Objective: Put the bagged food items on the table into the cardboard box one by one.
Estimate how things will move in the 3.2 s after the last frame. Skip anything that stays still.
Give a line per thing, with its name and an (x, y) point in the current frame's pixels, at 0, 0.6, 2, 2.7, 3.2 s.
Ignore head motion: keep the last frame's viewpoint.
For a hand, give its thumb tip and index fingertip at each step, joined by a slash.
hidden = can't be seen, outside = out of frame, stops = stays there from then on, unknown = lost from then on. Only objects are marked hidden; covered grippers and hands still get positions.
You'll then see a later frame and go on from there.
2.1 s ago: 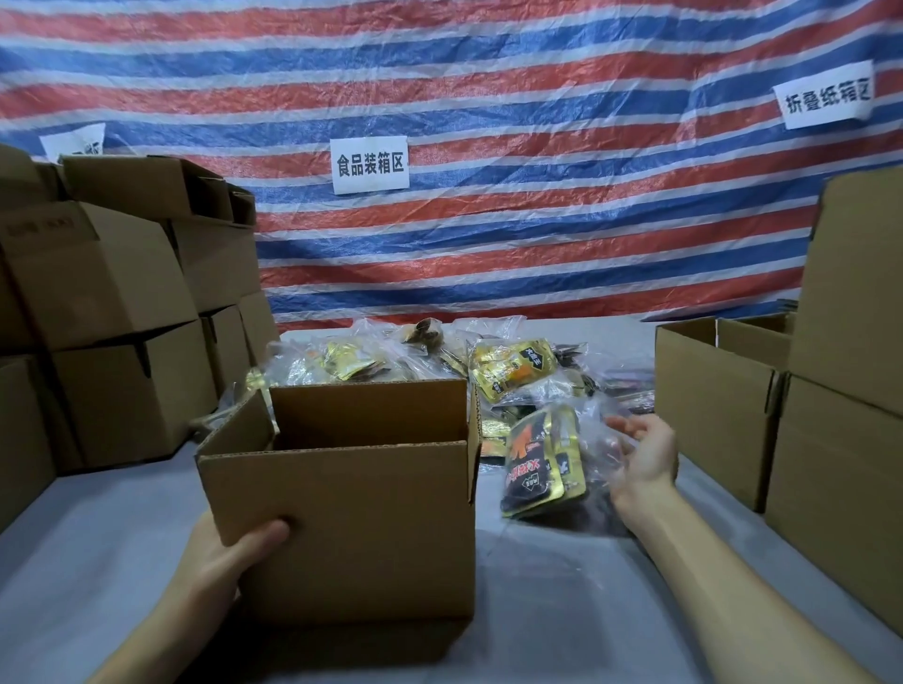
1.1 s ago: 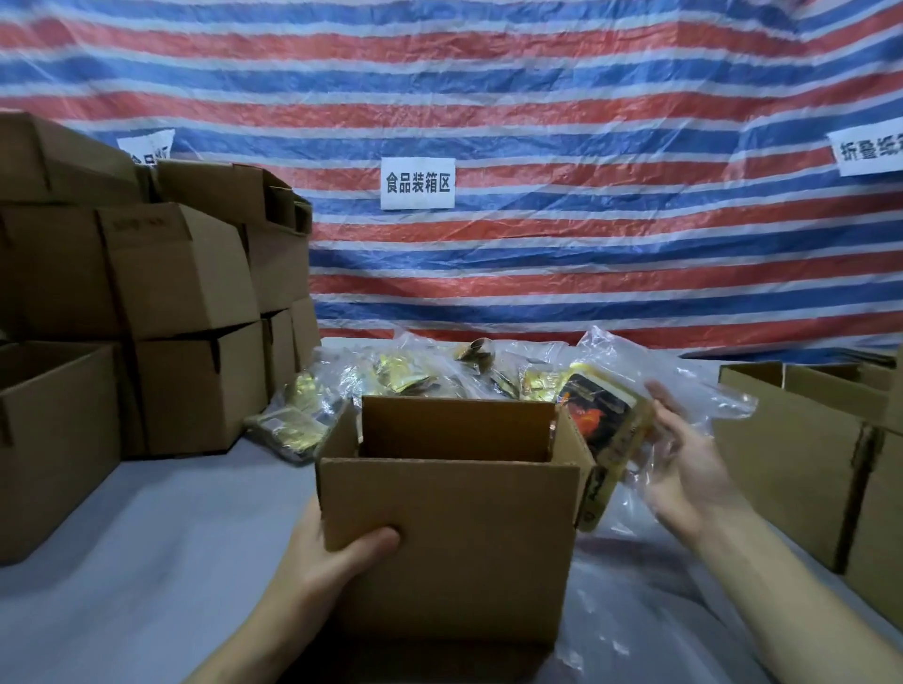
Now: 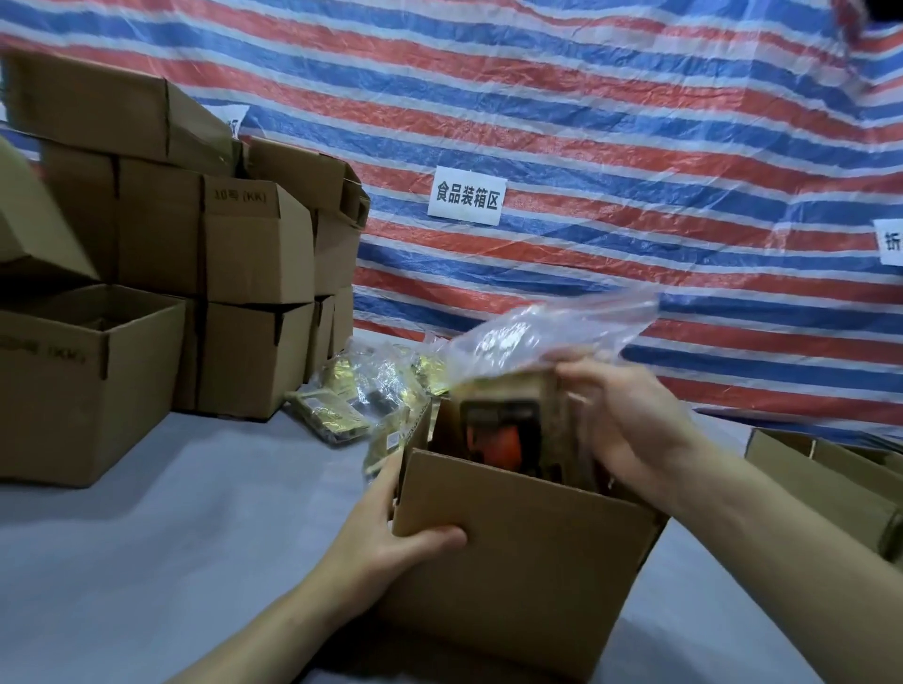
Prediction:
clear bag of black and red snack packets: (525, 409) (531, 439) (517, 473) (518, 461) (518, 452)
left hand: (462, 535)/(445, 482) (469, 531)/(452, 471) (461, 553)/(447, 481) (465, 557)/(437, 491) (454, 541)/(433, 482)
right hand: (555, 368)/(529, 361) (571, 368)/(560, 370) (554, 465)/(559, 431) (485, 437)/(473, 507) (547, 396)/(525, 435)

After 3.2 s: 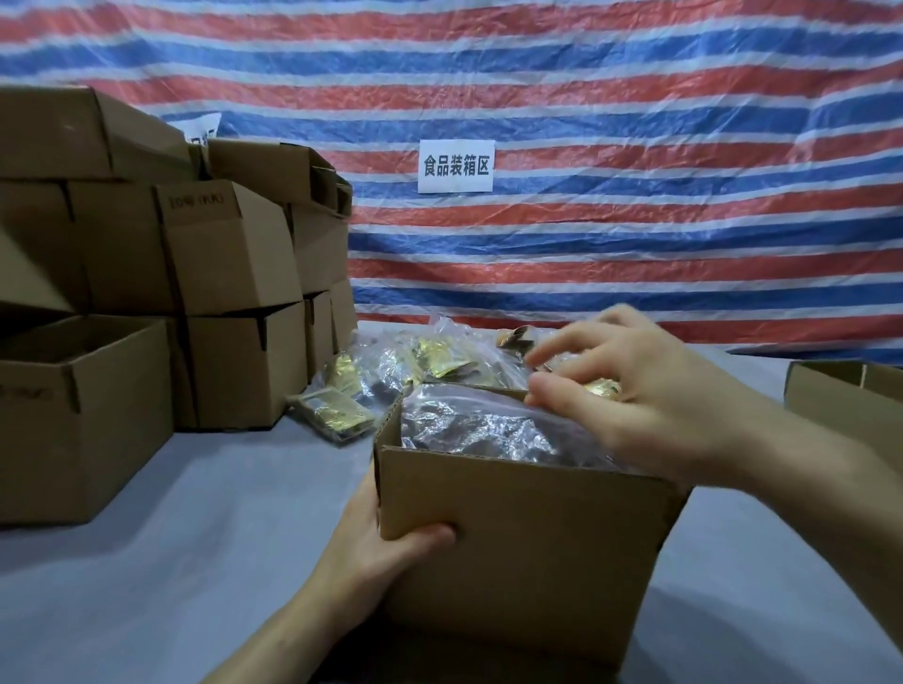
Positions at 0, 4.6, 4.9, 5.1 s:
open brown cardboard box: (522, 536) hidden (510, 518) (517, 516)
clear bag of yellow snack packets: (600, 386) (668, 373) (678, 260) (629, 280)
right hand: (520, 362)/(511, 409) (701, 303)/(691, 331) (825, 208)/(794, 225) (753, 227)/(724, 253)

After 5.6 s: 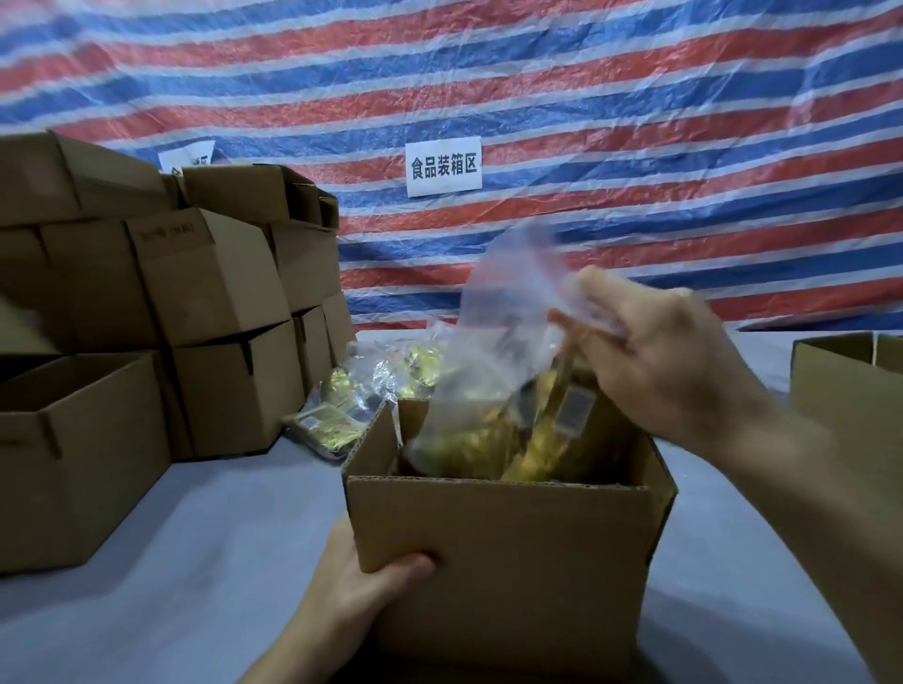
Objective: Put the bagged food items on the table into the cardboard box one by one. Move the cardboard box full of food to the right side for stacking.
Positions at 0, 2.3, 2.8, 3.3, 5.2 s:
clear bag of yellow snack packets: (515, 409) hidden (502, 461) (522, 463) (522, 463)

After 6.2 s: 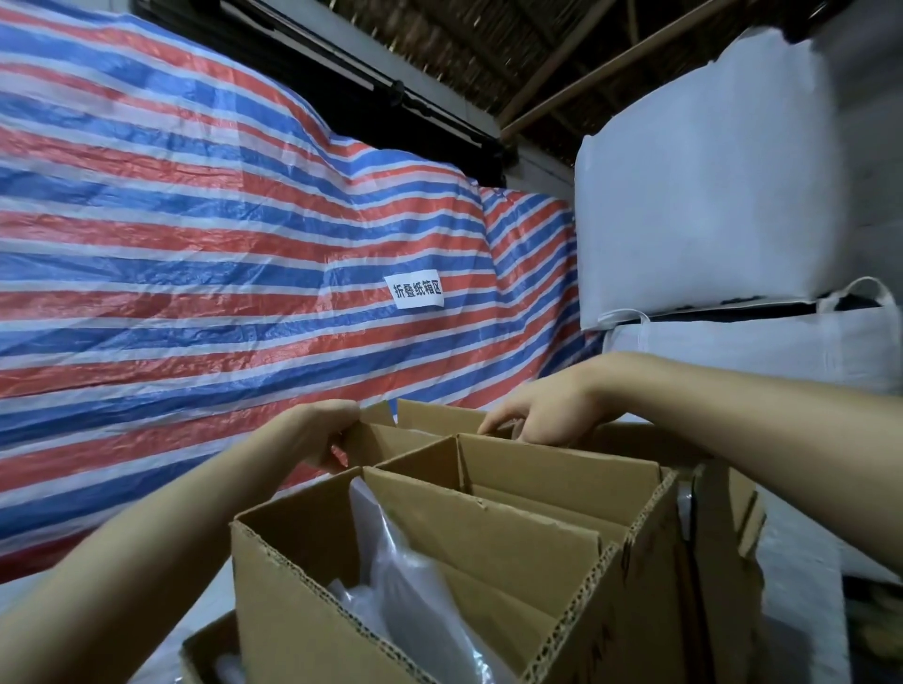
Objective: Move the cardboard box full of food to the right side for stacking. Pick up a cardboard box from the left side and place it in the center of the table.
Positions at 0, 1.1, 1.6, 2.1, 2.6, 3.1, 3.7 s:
open brown cardboard box: (416, 430) (420, 432) (431, 427) (424, 427) (397, 435) hidden hidden
left hand: (358, 426)/(362, 439) (378, 421)/(368, 438) (392, 411)/(378, 431) (371, 383)/(349, 391) (72, 488)/(49, 534) unknown
right hand: (518, 455)/(475, 443) (509, 452)/(475, 426) (506, 453)/(469, 424) (509, 433)/(474, 419) (262, 374)/(252, 347) unknown

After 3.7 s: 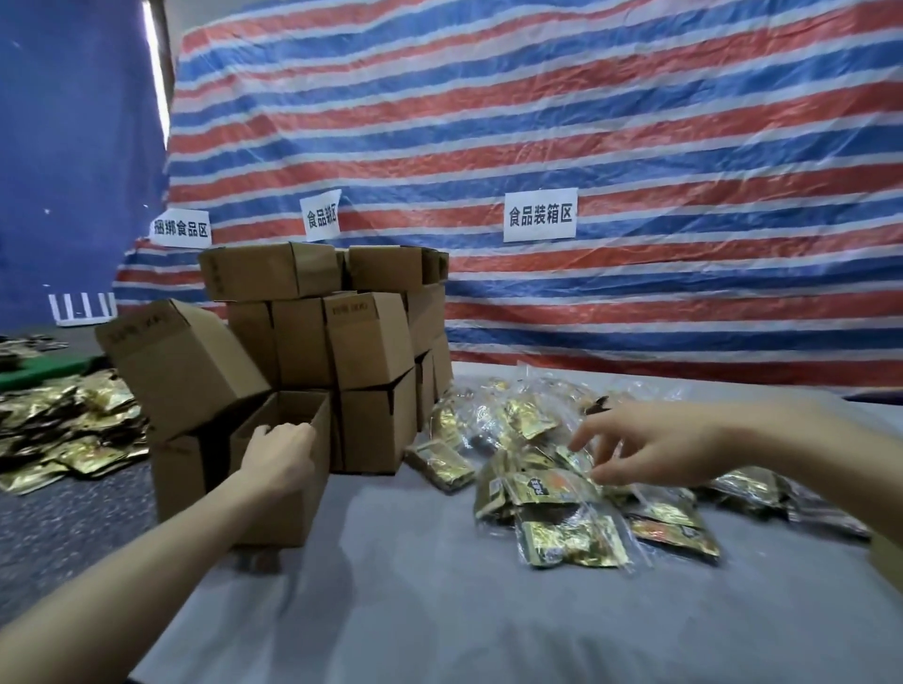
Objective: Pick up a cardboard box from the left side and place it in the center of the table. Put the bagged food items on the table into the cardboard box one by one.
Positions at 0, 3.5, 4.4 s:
open brown cardboard box with printed label: (279, 468) (622, 588) (623, 593)
clear bag of gold and orange snack packets: (576, 539) hidden (636, 434)
left hand: (301, 454)/(308, 456) (565, 635)/(542, 553) (564, 639)/(541, 549)
right hand: (583, 475)/(562, 452) (640, 469)/(643, 484) (680, 354)/(641, 356)

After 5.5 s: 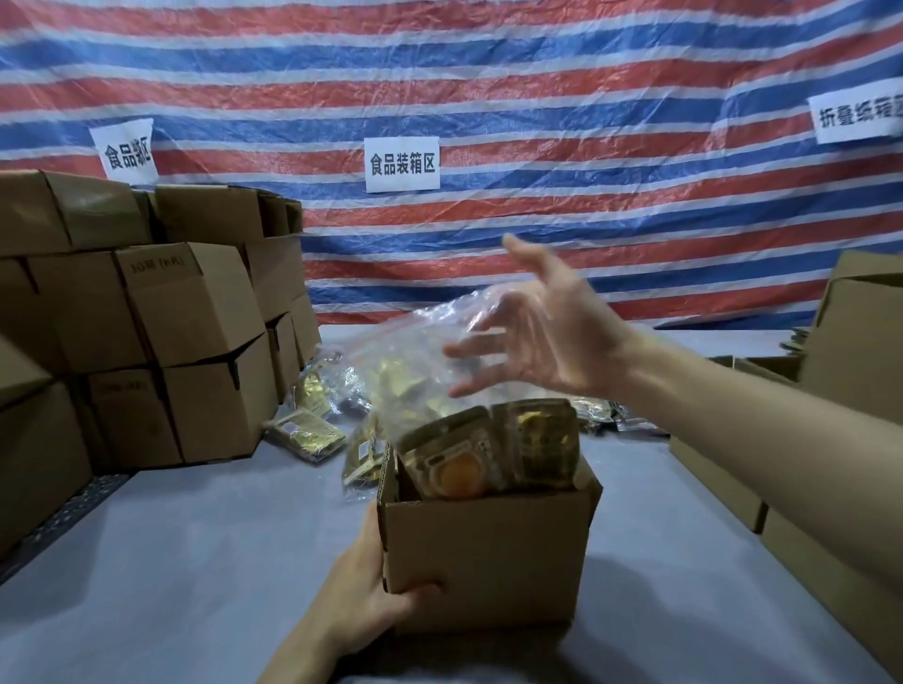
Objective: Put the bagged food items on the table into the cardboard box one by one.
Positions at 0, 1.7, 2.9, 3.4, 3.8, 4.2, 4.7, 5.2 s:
clear bag of gold and orange snack packets: (477, 416) (469, 493) (436, 502) (449, 491) stops
clear bag of gold snack packets: hidden (469, 410) (469, 410) (469, 410) (469, 409) (479, 408) (492, 405) (507, 401)
right hand: (479, 272)/(475, 331) (517, 499)/(536, 477) (446, 441)/(453, 512) (479, 369)/(488, 426) (530, 425)/(520, 438) unknown

